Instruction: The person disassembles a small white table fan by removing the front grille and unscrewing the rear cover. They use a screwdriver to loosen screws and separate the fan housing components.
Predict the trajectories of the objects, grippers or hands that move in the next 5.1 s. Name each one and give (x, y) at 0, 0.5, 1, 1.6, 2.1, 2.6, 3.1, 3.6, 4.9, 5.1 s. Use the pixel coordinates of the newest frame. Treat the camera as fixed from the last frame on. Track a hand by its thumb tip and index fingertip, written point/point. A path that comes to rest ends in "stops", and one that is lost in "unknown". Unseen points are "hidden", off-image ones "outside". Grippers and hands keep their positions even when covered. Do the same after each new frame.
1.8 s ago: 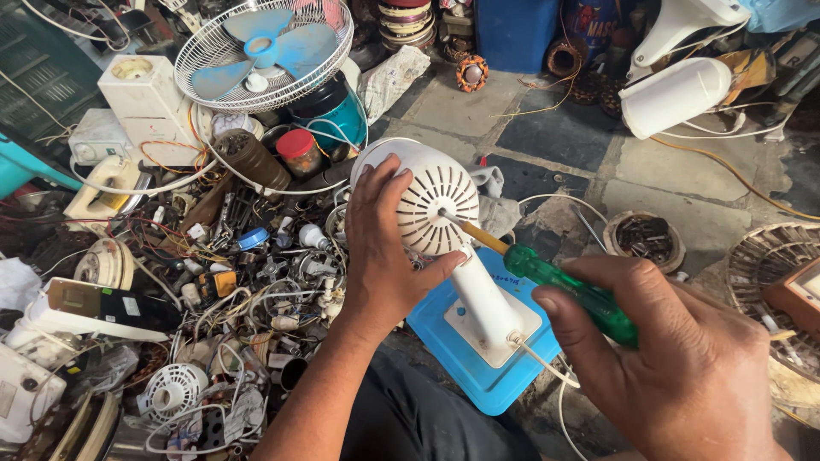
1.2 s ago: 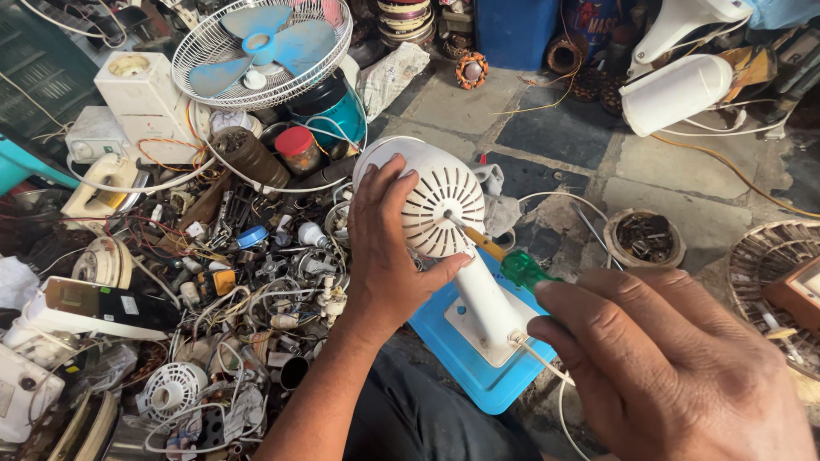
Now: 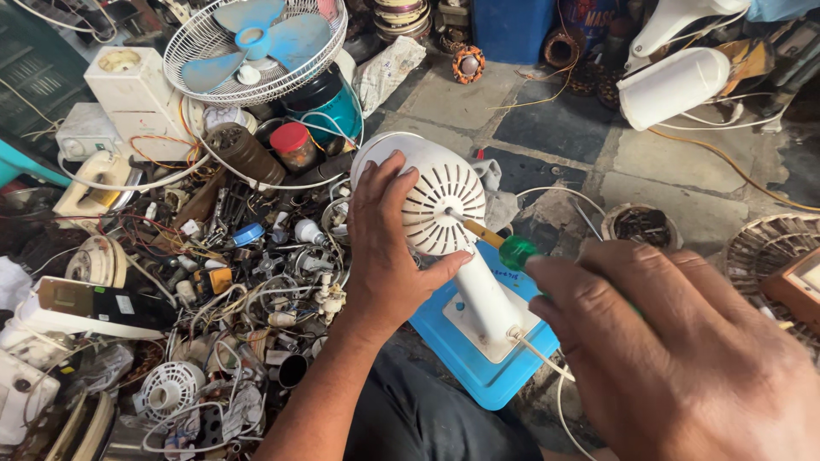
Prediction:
small white table fan with blue base: (459, 254) (455, 253) (456, 254) (454, 252) (444, 238) (449, 235) (428, 225) (423, 228) (447, 228) (472, 243)
green-handled screwdriver with yellow sleeve: (520, 254) (536, 266) (536, 269) (573, 296) (536, 295) (561, 274) (467, 208) (469, 219) (476, 221) (530, 228)
small metal screw: (448, 210) (443, 207) (443, 208) (452, 220) (425, 222) (400, 225) (309, 141) hidden (445, 151) (457, 156)
left hand: (467, 256)/(411, 176) (464, 255)/(406, 172) (462, 253)/(404, 172) (450, 236)/(392, 165) (426, 235)/(411, 207) (407, 225)/(408, 223) (333, 149)/(349, 140) (349, 126)/(365, 127) (446, 154)/(455, 147) (453, 157)/(461, 146)
right hand: (558, 320)/(548, 262) (557, 319)/(568, 273) (552, 316)/(571, 266) (601, 328)/(626, 290) (570, 322)/(584, 302) (585, 310)/(591, 288) (408, 250)/(453, 182) (419, 250)/(444, 198) (436, 253)/(463, 205) (522, 247)/(529, 211)

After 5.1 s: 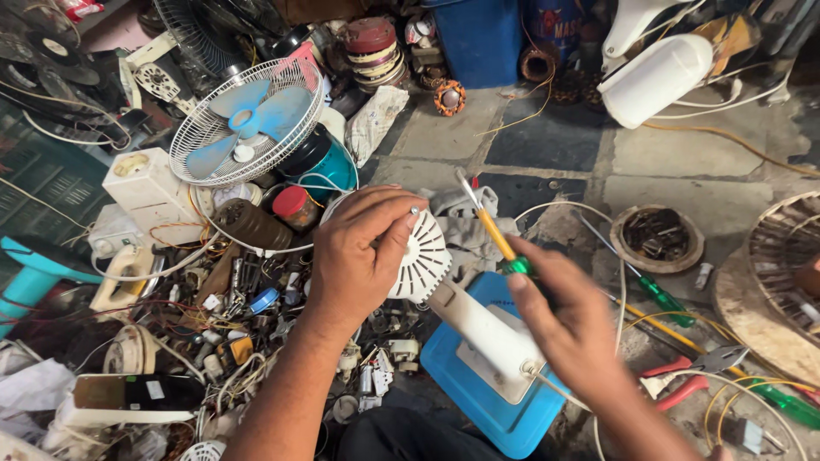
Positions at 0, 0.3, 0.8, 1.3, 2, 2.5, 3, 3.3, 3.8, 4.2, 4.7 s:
green-handled screwdriver with yellow sleeve: (516, 262) (574, 270) (577, 272) (586, 256) (590, 264) (627, 340) (565, 367) (558, 343) (560, 341) (579, 343) (549, 336)
small metal screw: (415, 210) (431, 221) (439, 225) (445, 229) (443, 229) (447, 267) (424, 286) (423, 274) (432, 277) (443, 278) (429, 276)
left hand: (410, 212)/(418, 199) (423, 219)/(432, 208) (430, 226)/(438, 214) (435, 235)/(442, 220) (434, 235)/(442, 202) (390, 234)/(403, 197) (391, 227)/(405, 205) (397, 230)/(410, 207) (404, 231)/(414, 206) (402, 230)/(411, 209) (406, 233)/(412, 213)
right hand: (511, 284)/(513, 244) (582, 298)/(583, 253) (593, 298)/(590, 251) (591, 285)/(585, 238) (634, 291)/(601, 240) (672, 387)/(682, 345) (623, 399)/(636, 346) (596, 360)/(643, 324) (602, 394)/(652, 362) (639, 376)/(631, 333) (578, 380)/(638, 346)

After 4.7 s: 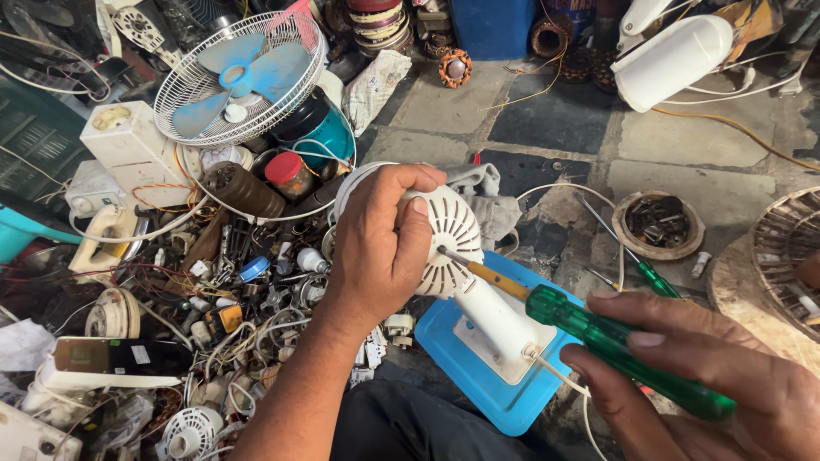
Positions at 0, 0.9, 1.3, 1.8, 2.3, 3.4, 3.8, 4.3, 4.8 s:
small white table fan with blue base: (459, 277) (459, 276) (462, 274) (459, 276) (461, 279) (505, 305) stops
green-handled screwdriver with yellow sleeve: (564, 315) (618, 268) (683, 242) (597, 241) (581, 243) (628, 278) (642, 278) (633, 283) (633, 273)
small metal screw: (441, 248) (454, 210) (517, 196) (447, 203) (433, 203) (485, 223) (460, 208) (465, 211) (480, 209)
left hand: (418, 203)/(426, 181) (462, 221)/(455, 202) (447, 209)/(438, 201) (425, 200)/(432, 187) (427, 200)/(434, 192) (478, 214)/(485, 205) (449, 208)/(462, 197) (456, 214)/(468, 201) (454, 215)/(466, 185)
right hand: (590, 360)/(660, 329) (649, 297)/(731, 285) (743, 268)/(814, 243) (658, 250)/(688, 245) (638, 260)/(678, 243) (679, 309)/(733, 309) (701, 316)/(769, 313) (688, 327)/(755, 331) (697, 315)/(736, 315)

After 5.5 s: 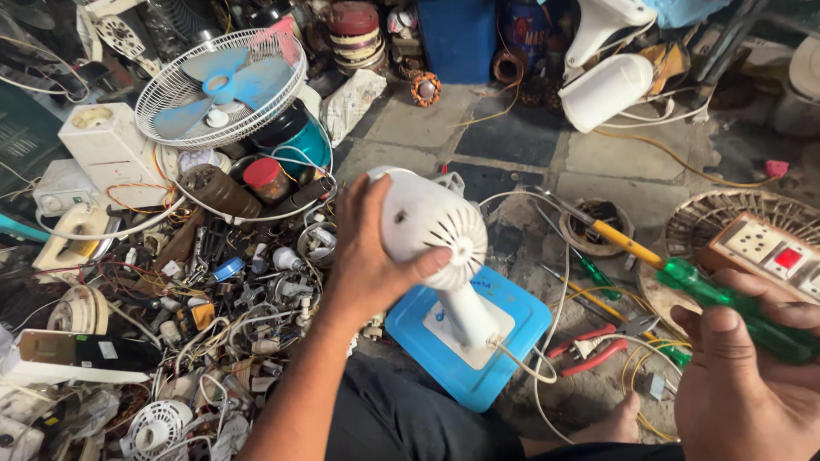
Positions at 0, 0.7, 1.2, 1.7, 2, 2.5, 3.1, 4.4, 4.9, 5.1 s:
small white table fan with blue base: (446, 266) (403, 242) (407, 240) (412, 240) (412, 241) (413, 241) (415, 241) (432, 251) (445, 273) (445, 270)
green-handled screwdriver with yellow sleeve: (679, 275) (534, 280) (500, 261) (489, 244) (483, 242) (471, 240) (459, 238) (517, 253) (582, 315) (572, 291)
small metal screw: (539, 191) (423, 228) (395, 211) (389, 203) (389, 203) (387, 203) (386, 202) (425, 224) hidden hidden
left hand: (446, 260)/(385, 177) (344, 207)/(322, 151) (359, 215)/(332, 154) (376, 217)/(342, 152) (376, 216)/(342, 152) (380, 216)/(347, 152) (386, 217)/(348, 152) (430, 234)/(369, 159) (483, 262)/(407, 176) (482, 258)/(405, 174)
right hand: (717, 322)/(764, 324) (565, 302)/(621, 292) (523, 289)/(576, 258) (507, 273)/(558, 239) (502, 273)/(547, 239) (483, 268)/(522, 234) (474, 271)/(508, 209) (537, 275)/(547, 247) (566, 331)/(601, 297) (579, 320)/(619, 294)

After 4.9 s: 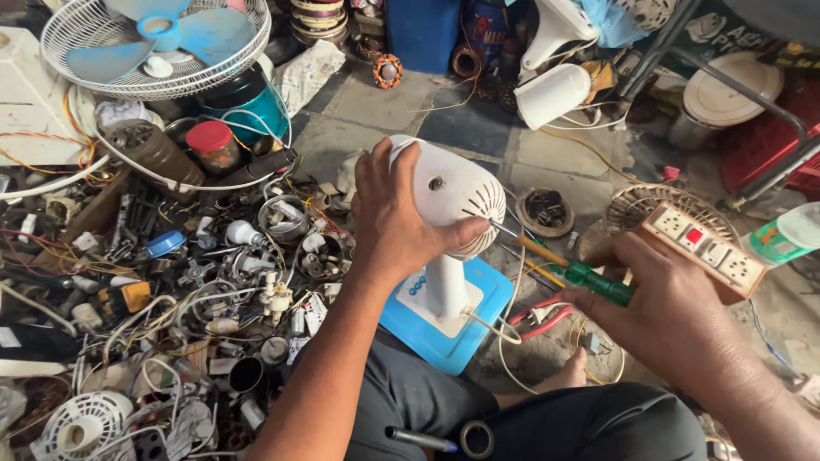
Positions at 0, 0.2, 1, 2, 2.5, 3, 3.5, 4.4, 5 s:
green-handled screwdriver with yellow sleeve: (577, 273) (560, 256) (593, 266) (595, 255) (595, 254) (602, 254) (590, 259) (580, 253) (595, 258)
left hand: (482, 230)/(417, 145) (480, 228)/(414, 143) (490, 233)/(416, 146) (489, 232)/(418, 145) (496, 231)/(421, 144) (498, 229)/(420, 142) (494, 230)/(418, 145) (500, 229)/(389, 139) (500, 228)/(389, 139)
right hand: (567, 285)/(590, 258) (569, 279)/(596, 258) (579, 280)/(610, 249) (593, 272)/(612, 258) (584, 257)/(612, 238) (590, 268)/(620, 243) (575, 277)/(602, 241) (579, 275)/(610, 245) (570, 275)/(601, 253)

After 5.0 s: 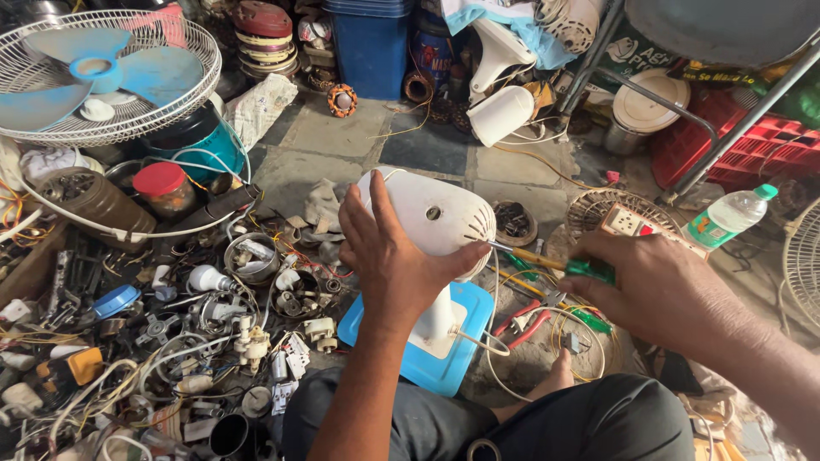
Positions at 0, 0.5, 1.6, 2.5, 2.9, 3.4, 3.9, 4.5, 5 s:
small white table fan with blue base: (433, 256) (432, 256) (431, 255) (434, 257) (435, 253) (425, 262) (364, 328) (460, 316) (471, 277)
green-handled screwdriver with yellow sleeve: (571, 266) (571, 266) (549, 265) (532, 262) (519, 255) (579, 313) (556, 363) hidden hidden
small white plastic knob: (539, 246) (539, 246) (539, 246) (539, 246) (539, 246) (539, 246) (539, 246) (545, 206) (465, 197)
left hand: (488, 250)/(372, 173) (489, 249)/(373, 174) (490, 248)/(372, 174) (494, 251)/(380, 173) (497, 250)/(379, 173) (402, 290)/(358, 252) (397, 351)/(385, 319) (457, 340)/(448, 317) (483, 307)/(474, 284)
right hand: (558, 287)/(581, 262) (565, 286)/(584, 262) (554, 274)/(562, 253) (538, 268)/(529, 260) (529, 271)/(529, 262) (547, 325)/(549, 321) (534, 264)/(544, 248) (560, 227)/(573, 212) (506, 236)/(515, 210)

